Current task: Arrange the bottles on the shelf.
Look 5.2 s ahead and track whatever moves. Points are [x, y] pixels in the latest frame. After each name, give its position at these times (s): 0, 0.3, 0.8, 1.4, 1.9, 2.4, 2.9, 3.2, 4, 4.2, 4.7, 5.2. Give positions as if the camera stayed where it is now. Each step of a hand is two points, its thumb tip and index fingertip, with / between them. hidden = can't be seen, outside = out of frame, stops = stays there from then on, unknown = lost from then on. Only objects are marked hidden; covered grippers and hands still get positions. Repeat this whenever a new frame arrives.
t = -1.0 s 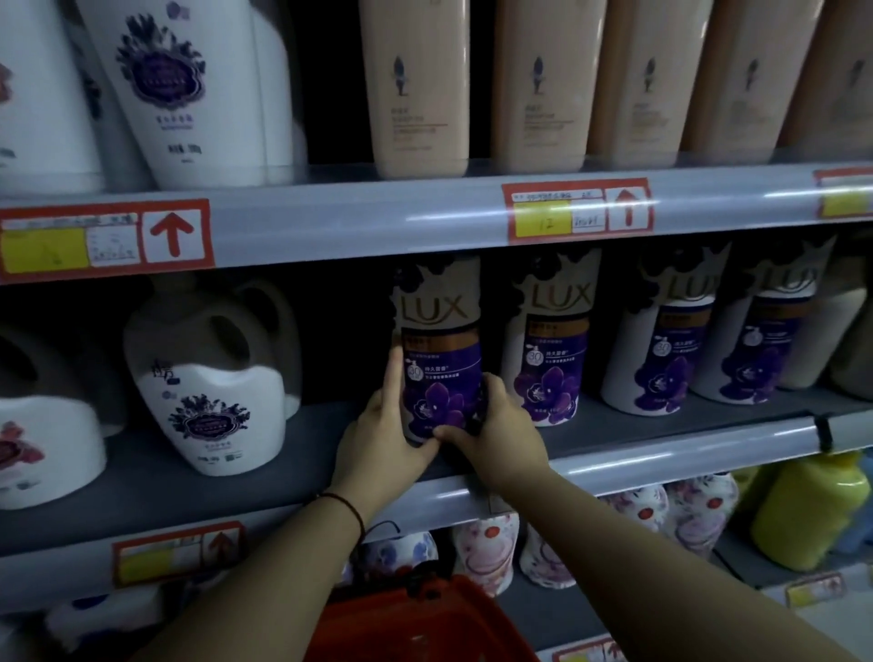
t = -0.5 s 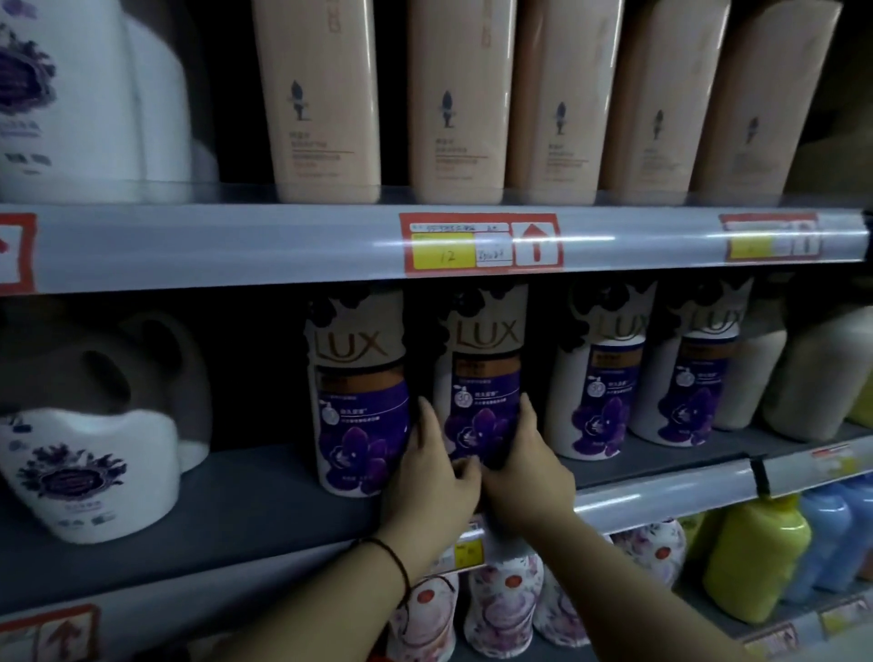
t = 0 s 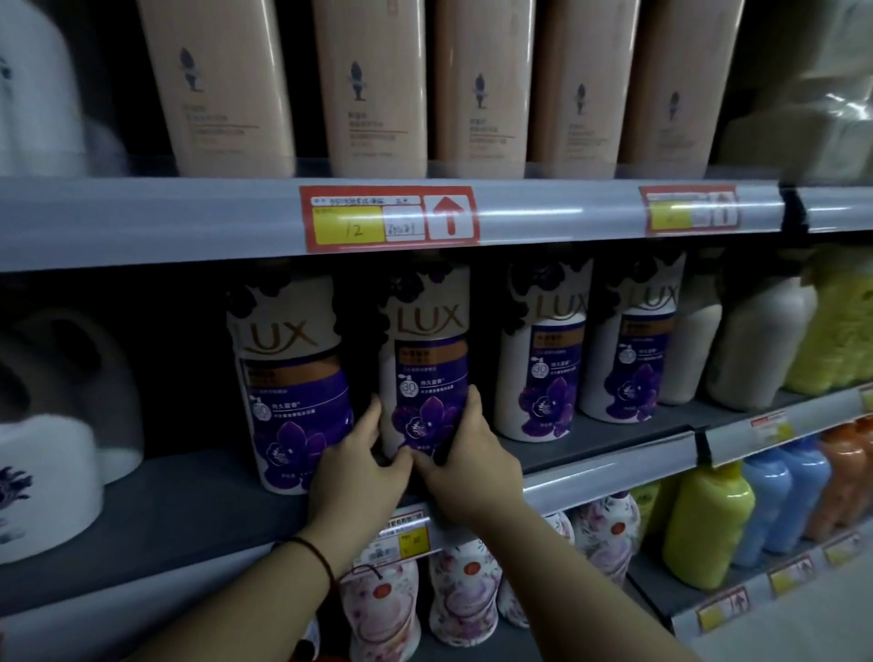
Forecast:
purple and white LUX bottle: [426, 363] [429, 362] [426, 381] stops
white bottle with pink floral print: [381, 610] [381, 610] [381, 610] [391, 601] [384, 599] [372, 584] stops
white bottle with pink floral print: [464, 591] [464, 591] [464, 591] [464, 591] [464, 591] [472, 579] [473, 580] [473, 577] [446, 561] stops
white bottle with pink floral print: [516, 598] [516, 598] [516, 598] [516, 598] [516, 598] [516, 598] [516, 598] [516, 598] [602, 605] [608, 603] [607, 606] [617, 609]
left hand: [410, 443]/[378, 380] [393, 442]/[376, 378] [389, 534]/[404, 472] [383, 599]/[359, 587] [369, 585]/[351, 578] [475, 625]/[438, 554] [458, 580]/[430, 566] [458, 588]/[430, 572] [534, 555]/[520, 517] [536, 559]/[520, 516] [517, 570]/[512, 510] [532, 588]/[521, 512]
right hand: [405, 445]/[461, 377] [409, 447]/[468, 374] [427, 520]/[467, 460] [389, 614]/[414, 553] [383, 611]/[411, 555] [471, 614]/[499, 553] [459, 589]/[498, 553] [468, 587]/[498, 552] [545, 572]/[570, 503] [549, 573]/[564, 512] [558, 563]/[563, 510] [559, 575]/[574, 508]

